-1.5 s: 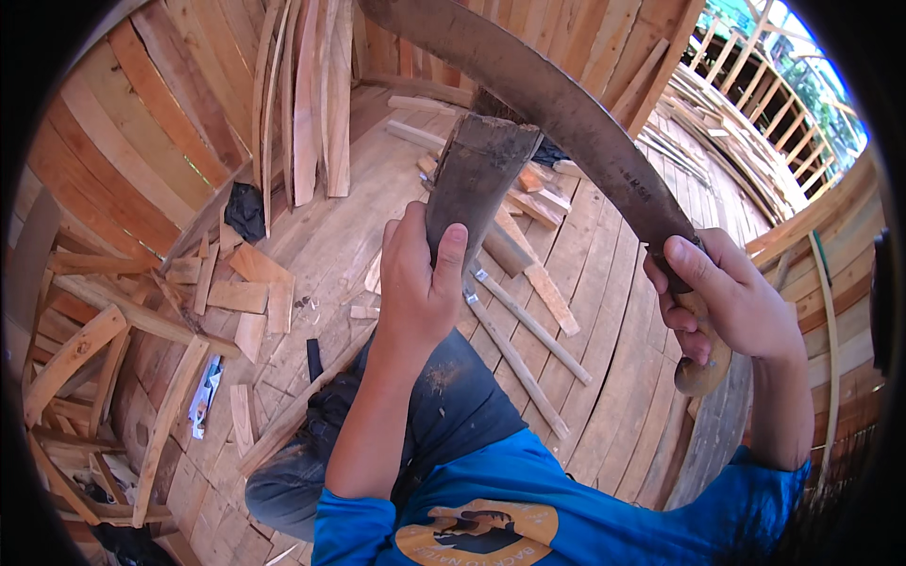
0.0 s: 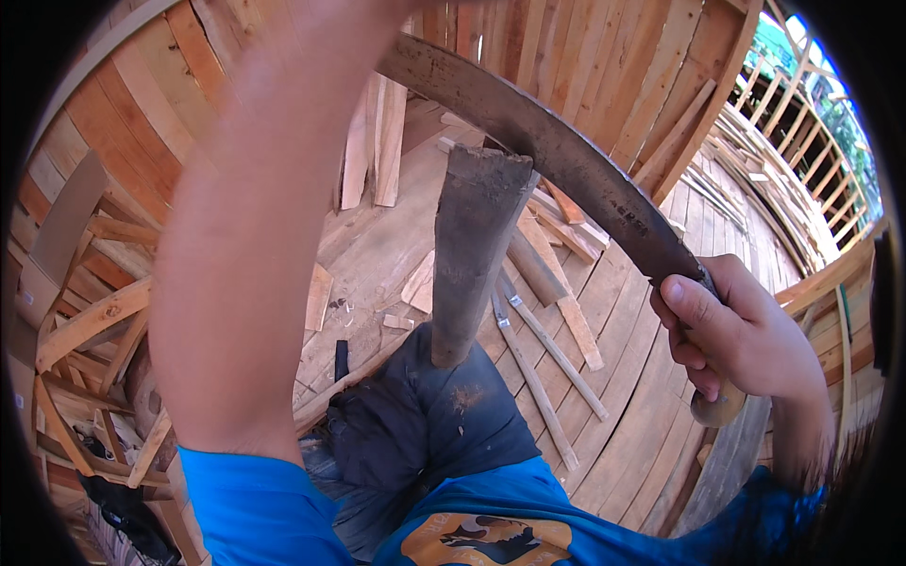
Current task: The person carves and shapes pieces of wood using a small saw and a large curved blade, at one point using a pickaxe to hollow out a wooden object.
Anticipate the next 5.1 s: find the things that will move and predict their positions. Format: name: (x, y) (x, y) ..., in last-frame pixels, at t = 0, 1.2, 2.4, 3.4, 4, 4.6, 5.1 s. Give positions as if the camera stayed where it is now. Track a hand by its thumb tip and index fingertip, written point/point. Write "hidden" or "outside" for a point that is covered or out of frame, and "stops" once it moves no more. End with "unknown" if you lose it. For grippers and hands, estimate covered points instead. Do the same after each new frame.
machete with wooden handle: (602, 191) (619, 203) (549, 223) (534, 203) (529, 194) (523, 230) (551, 242)
weathered gray hollow bamboo piece: (471, 248) (491, 242) (455, 254) (449, 248) (453, 239) (416, 245) (426, 252)
left hand: outside (566, 51)/(543, 44) (546, 48)/(520, 30) (527, 38)/(495, 27) (502, 43)/(482, 44) (375, 219)/(360, 211) (432, 272)/(403, 269)
right hand: (653, 282)/(683, 342) (636, 305)/(659, 278) (584, 345)/(586, 356) (583, 338)/(580, 311) (603, 325)/(594, 291) (568, 307)/(562, 298) (562, 295)/(560, 289)

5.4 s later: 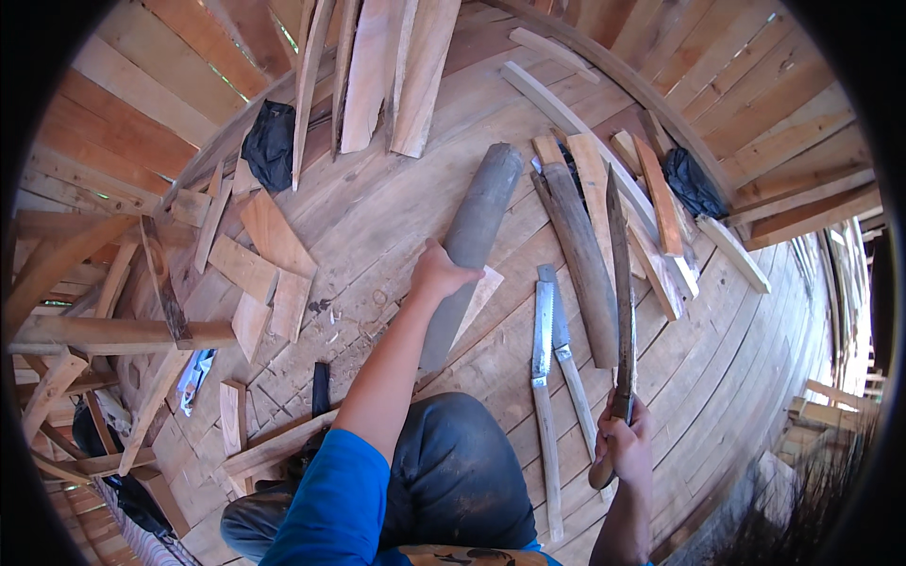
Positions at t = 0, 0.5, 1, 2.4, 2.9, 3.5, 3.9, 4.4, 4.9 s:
machete with wooden handle: (626, 325) (686, 373) hidden hidden outside outside outside outside outside
weathered gray hollow bamboo piece: (469, 248) (441, 243) (447, 463) (557, 477) outside outside outside (498, 561) (482, 555)
left hand: (481, 275)/(438, 248) (450, 335)/(421, 301) (454, 535)/(446, 474) (516, 559)/(497, 537) unknown
right hand: (608, 422)/(609, 405) (638, 524)/(620, 498) outside unknown

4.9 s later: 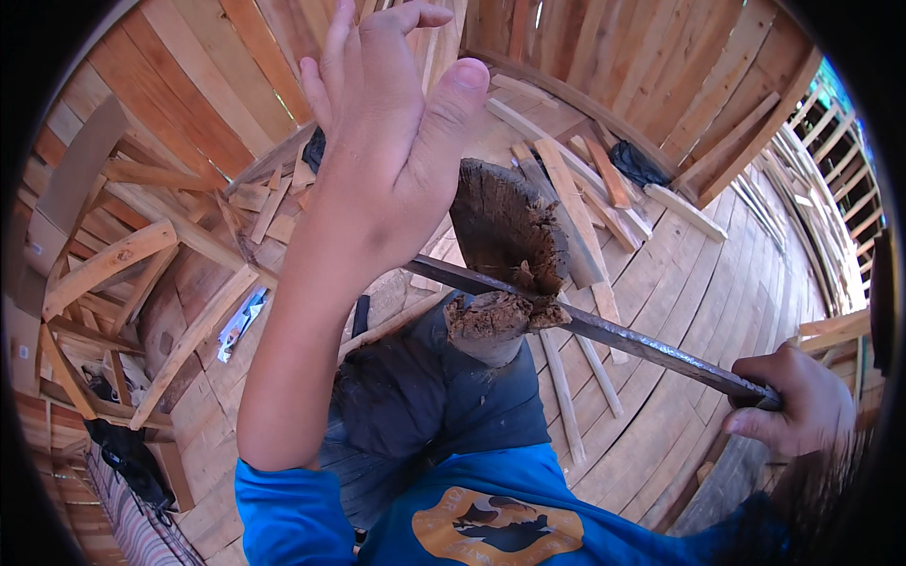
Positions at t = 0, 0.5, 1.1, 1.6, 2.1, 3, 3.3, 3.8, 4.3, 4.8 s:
machete with wooden handle: (595, 328) (581, 351) (558, 334) (590, 308) (636, 309) (626, 258) (641, 188) (608, 192) (613, 185) (597, 129)
weathered gray hollow bamboo piece: (503, 283) (496, 288) (456, 282) (489, 271) (533, 268) (535, 239) (541, 201) (517, 187) (526, 190) (486, 153)
left hand: (470, 67)/(420, 8) (518, 66)/outside (409, 56)/outside (422, 62)/(378, 16) (422, 104)/(390, 73) (456, 350)/(417, 311) (499, 322)/(487, 307) (487, 293)/(480, 280) (480, 293)/(472, 276) (445, 252)/(434, 236)
right hand: (716, 439)/(742, 412) (700, 443)/(728, 432) (709, 431)/(721, 420) (733, 418)/(750, 388) (783, 371)/(807, 352) (738, 391)/(753, 332) (778, 358)/(786, 303) (722, 333)/(719, 330) (708, 341)/(705, 326) (683, 297)/(670, 305)

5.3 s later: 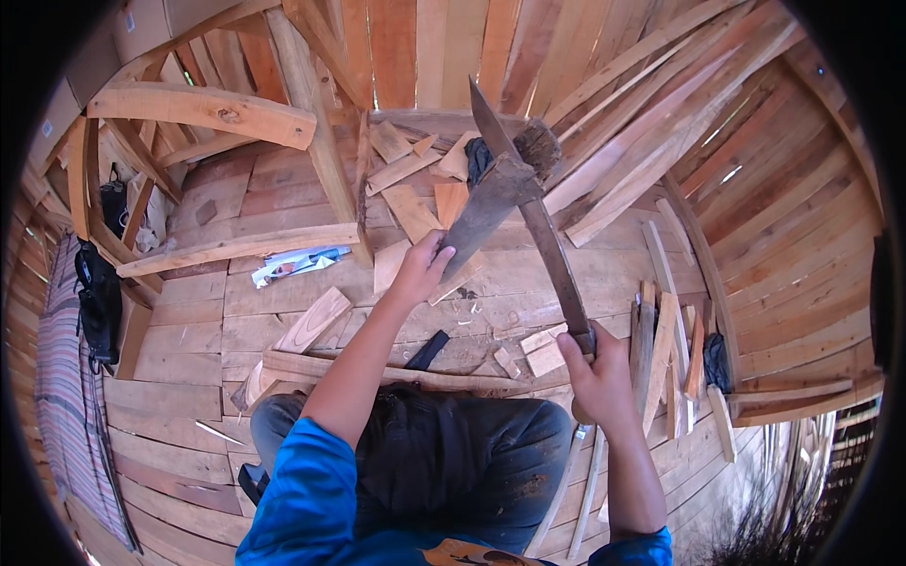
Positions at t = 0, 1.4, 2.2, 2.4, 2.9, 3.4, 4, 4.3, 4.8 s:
machete with wooden handle: (542, 233) (536, 220) (536, 232) (517, 235) (514, 240) (522, 243) (517, 245) (527, 237) (536, 244)
weathered gray hollow bamboo piece: (488, 205) (487, 184) (488, 192) (478, 200) (474, 200) (484, 197) (469, 210) (478, 208) (489, 208)
left hand: (453, 250)/(450, 238) (458, 235)/(458, 227) (458, 241)/(458, 231) (452, 245)/(453, 237) (448, 266)/(433, 232) (473, 285)/(464, 247) (581, 362)/(583, 327) (588, 355)/(589, 326) (537, 357)/(524, 337)
right hand: (564, 339)/(575, 341) (554, 335)/(560, 318) (552, 344)/(558, 328) (539, 335)/(544, 320) (535, 337)/(542, 316) (521, 339)/(526, 337) (526, 345)/(520, 319) (536, 340)/(529, 316) (548, 310)/(532, 335)

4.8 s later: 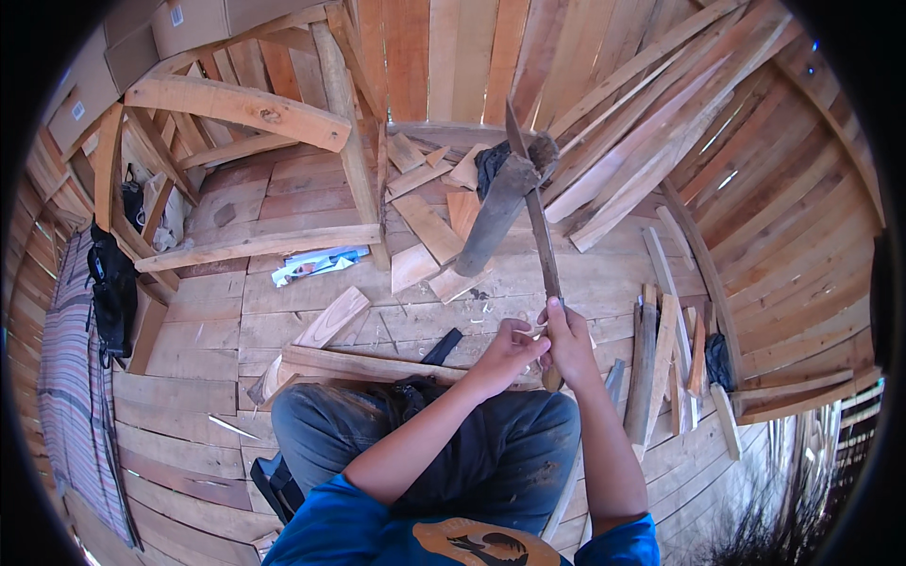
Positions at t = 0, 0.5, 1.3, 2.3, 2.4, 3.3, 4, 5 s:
machete with wooden handle: (542, 241) (540, 241) (493, 210) (488, 242) (476, 243) (561, 237) (592, 290) (602, 309)
weathered gray hollow bamboo piece: (500, 209) (491, 205) (453, 187) (451, 203) (439, 208) (513, 198) (547, 235) (554, 256)
left hand: (545, 342)/(532, 327) (576, 335)/(566, 315) (532, 284)/(530, 278) (533, 317)/(527, 311) (530, 307)/(530, 301) (582, 307)/(579, 313) (595, 357)/(588, 358) (591, 369)/(581, 373)
right hand: (554, 299)/(540, 324) (558, 296)/(540, 327) (514, 253)/(505, 288) (497, 323)/(496, 325) (500, 321)/(498, 313) (551, 313)/(548, 322) (565, 352)/(561, 355) (560, 367)/(561, 367)

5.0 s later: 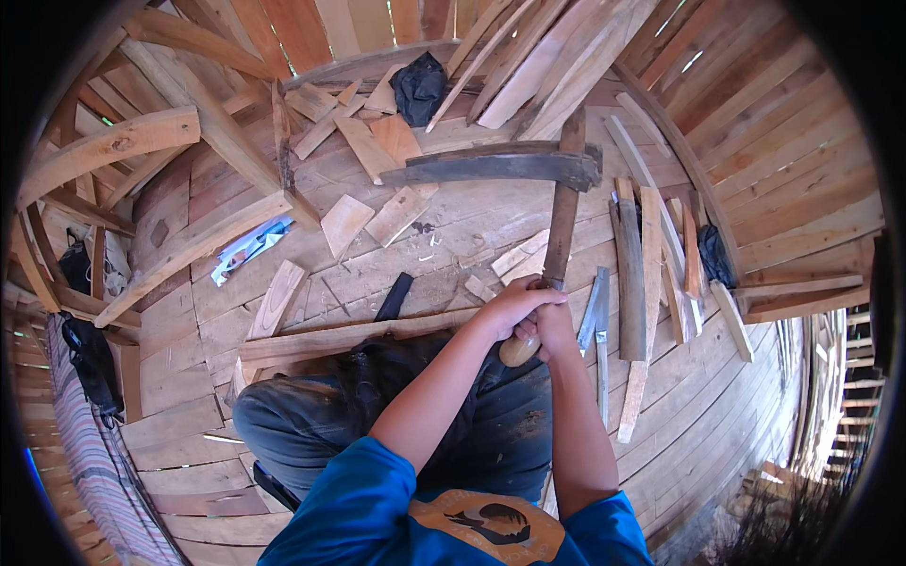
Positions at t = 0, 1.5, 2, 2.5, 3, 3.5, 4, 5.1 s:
machete with wooden handle: (563, 219) (328, 309) (309, 336) (309, 340) (356, 307) (477, 288) (539, 315) (648, 352)
weathered gray hollow bamboo piece: (495, 166) (315, 225) (294, 251) (292, 253) (317, 209) (418, 278) (418, 278) (470, 202)
left hand: (562, 296)/(552, 300) (390, 385)/(414, 360) (367, 391)/(391, 371) (360, 388)/(386, 369) (395, 374)/(408, 369) (494, 366)/(498, 370) (403, 340)/(411, 315) (517, 213)/(517, 199)
right hand: (526, 297)/(526, 296) (391, 401)/(385, 384) (370, 406)/(362, 389) (370, 397)/(362, 382) (390, 390)/(387, 385) (470, 372)/(474, 373) (535, 427)/(541, 411) (603, 390)/(608, 388)

